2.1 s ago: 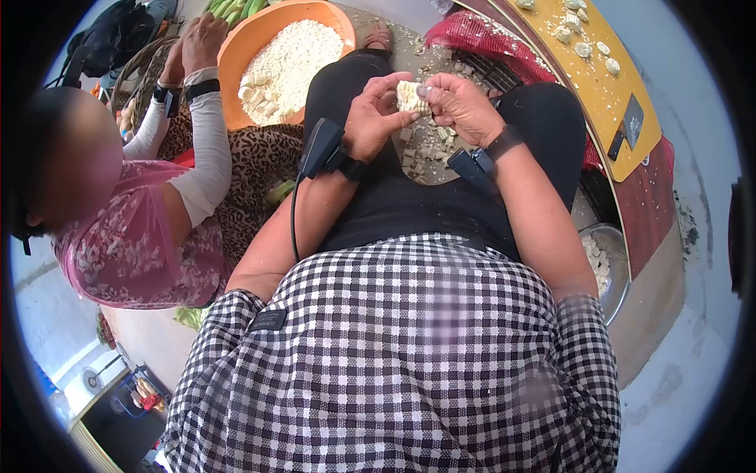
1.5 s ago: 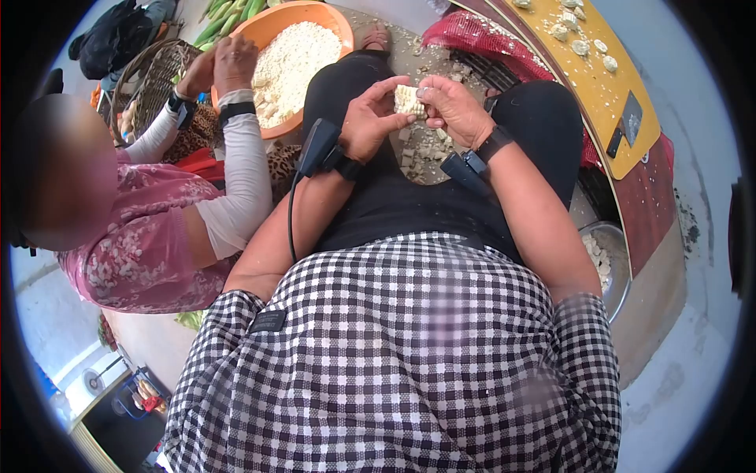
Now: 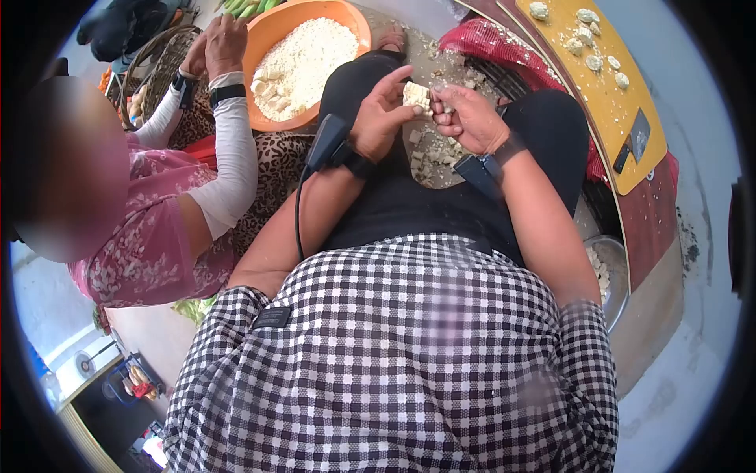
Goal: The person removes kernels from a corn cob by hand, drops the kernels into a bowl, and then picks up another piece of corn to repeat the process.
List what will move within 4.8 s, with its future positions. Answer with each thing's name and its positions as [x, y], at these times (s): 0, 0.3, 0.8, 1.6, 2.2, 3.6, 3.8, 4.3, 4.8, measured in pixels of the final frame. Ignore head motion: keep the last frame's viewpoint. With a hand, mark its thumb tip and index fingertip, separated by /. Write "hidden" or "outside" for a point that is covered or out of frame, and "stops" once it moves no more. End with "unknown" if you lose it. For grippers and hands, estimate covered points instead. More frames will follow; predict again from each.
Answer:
white corn cob piece: [417, 97] [408, 102] [411, 110] [415, 105] [404, 111] stops
left hand: [416, 108]/[415, 75] [391, 90]/[417, 84] [396, 85]/[421, 97] [398, 78]/[418, 90] [376, 81]/[406, 92] [374, 84]/[403, 97] [372, 86]/[401, 98] [382, 85]/[404, 99] [383, 85]/[402, 98]
right hand: [438, 88]/[436, 96] [443, 87]/[436, 87] [422, 104]/[421, 108] [417, 94]/[427, 100] [418, 92]/[411, 106] [406, 109]/[405, 114] [411, 105]/[407, 115] [415, 108]/[420, 105] [415, 114]/[415, 104]

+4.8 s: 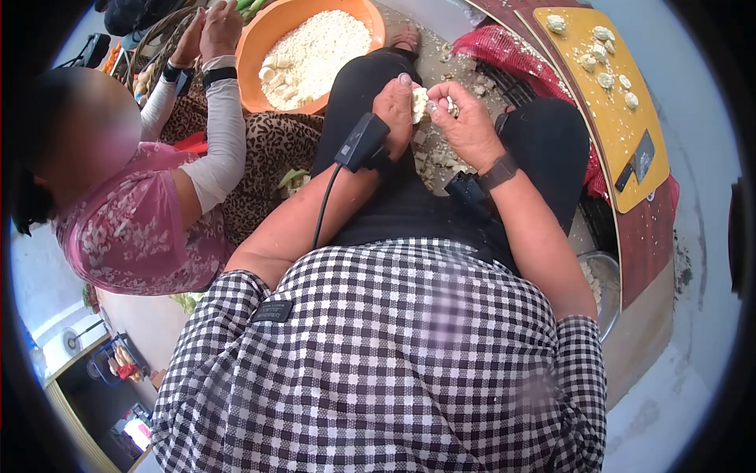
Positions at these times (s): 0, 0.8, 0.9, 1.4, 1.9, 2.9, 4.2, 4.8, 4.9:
left hand: [403, 76]/[419, 93] [409, 78]/[425, 94] [411, 79]/[429, 94] [406, 79]/[426, 94] [403, 76]/[421, 92] [382, 73]/[409, 80] [447, 115]/[436, 70] [444, 121]/[435, 81] [444, 119]/[435, 78]
right hand: [432, 108]/[432, 98] [455, 92]/[450, 99] [448, 92]/[445, 100] [434, 96]/[427, 103] [430, 102]/[431, 100] [428, 73]/[429, 71] [443, 83]/[434, 92] [442, 91]/[431, 103] [442, 94]/[431, 104]

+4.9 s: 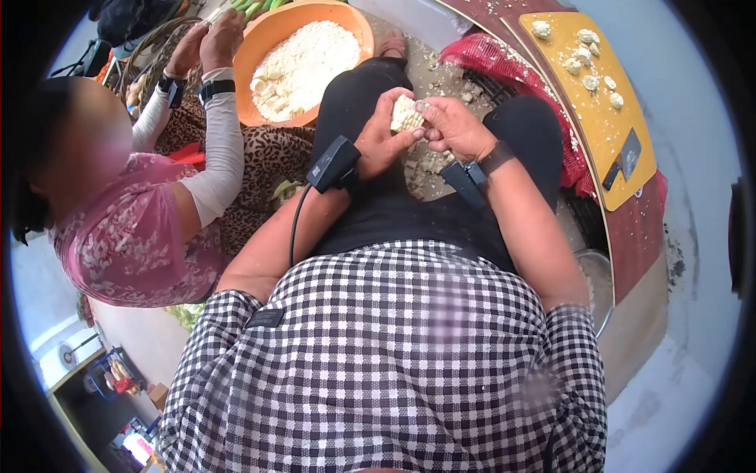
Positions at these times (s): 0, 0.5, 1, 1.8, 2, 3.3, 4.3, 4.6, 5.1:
white corn cob piece: [406, 115] [403, 110] [407, 117] [403, 118] [403, 117] [382, 113] stops
handful of white corn kernels: hidden [432, 125] hidden hidden hidden hidden hidden [403, 106] [401, 102]
left hand: [421, 130]/[412, 92] [421, 130]/[413, 89] [422, 127]/[418, 97] [421, 133]/[415, 90] [420, 132]/[415, 88] [403, 122]/[388, 78] [407, 130]/[392, 86] [404, 129]/[395, 88] [398, 128]/[376, 89]
right hand: [420, 107]/[410, 116] [419, 97]/[415, 113] [420, 93]/[415, 110] [415, 90]/[411, 101] [420, 88]/[409, 98] [382, 86]/[382, 90] [389, 90]/[388, 95] [392, 82]/[387, 101] [379, 96]/[382, 109]

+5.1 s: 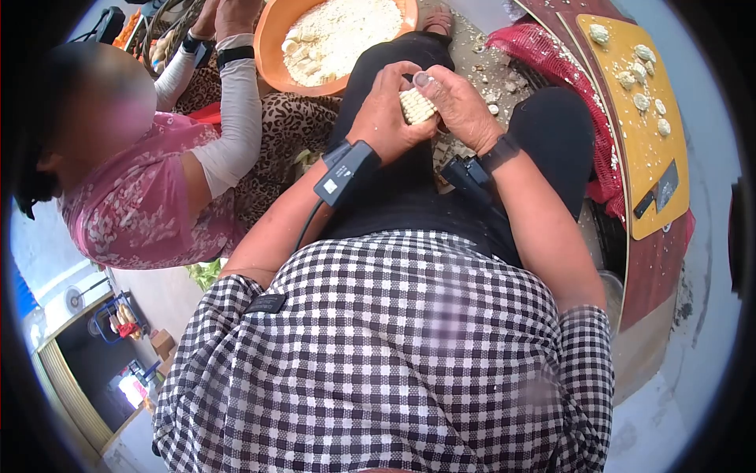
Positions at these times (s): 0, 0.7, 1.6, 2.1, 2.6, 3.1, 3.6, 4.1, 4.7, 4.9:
white corn cob piece: [417, 105] [407, 93] [414, 91] [416, 98] [418, 103] [417, 103] [419, 99] [418, 91] [412, 84] [409, 82]
left hand: [434, 119]/[414, 72] [425, 100]/[405, 74] [423, 103]/[408, 75] [424, 111]/[415, 82] [420, 111]/[414, 85] [425, 118]/[414, 87] [426, 104]/[413, 79] [415, 103]/[408, 74] [415, 101]/[402, 72] [416, 99]/[402, 66]
right hand: [417, 81]/[418, 94] [412, 77]/[419, 84] [428, 68]/[416, 80] [432, 58]/[419, 82] [425, 69]/[415, 86] [421, 77]/[419, 85] [418, 71]/[410, 76] [421, 53]/[396, 78] [417, 62]/[401, 77] [420, 61]/[408, 83]

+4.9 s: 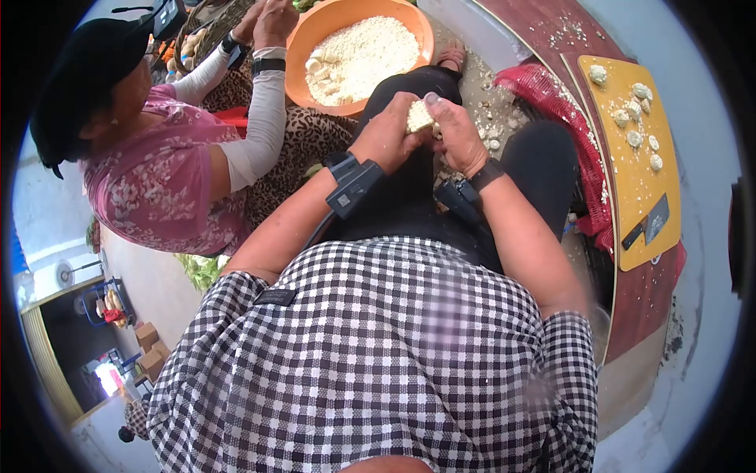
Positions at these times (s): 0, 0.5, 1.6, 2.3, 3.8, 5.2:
white corn cob piece: [419, 116] [421, 128] [416, 127] [412, 120] [419, 122] [397, 101]
left hand: [424, 131]/[415, 101] [424, 136]/[415, 108] [417, 137]/[409, 110] [419, 128]/[411, 103] [419, 134]/[416, 104] [411, 112]/[402, 92]
right hand: [430, 98]/[418, 117] [428, 108]/[419, 117] [420, 103]/[414, 113] [420, 98]/[412, 111] [428, 98]/[418, 110] [400, 12]/[394, 15]

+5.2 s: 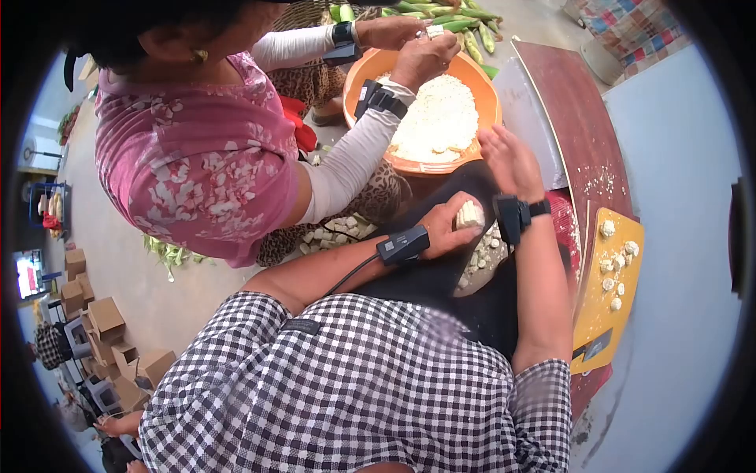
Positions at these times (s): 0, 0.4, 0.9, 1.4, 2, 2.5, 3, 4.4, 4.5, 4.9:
white corn cob piece: [469, 215] [472, 215] [465, 212] [462, 215] [459, 216] [467, 237] [466, 237] [456, 231] stops
left hand: [477, 232]/[476, 208] [477, 215]/[486, 218] [460, 196]/[483, 216] [462, 206]/[476, 221] [458, 213]/[471, 213] [468, 253]/[478, 229] [464, 246]/[474, 228] [452, 241]/[464, 225] stops
right hand: [507, 134]/[496, 126] [496, 229]/[484, 227] [497, 224]/[486, 223] [467, 234]/[453, 243] [475, 252]/[471, 264] [491, 241]/[480, 239] [481, 235]/[477, 228] [473, 220]/[463, 217] [474, 218]/[462, 218] [466, 222]/[459, 222]

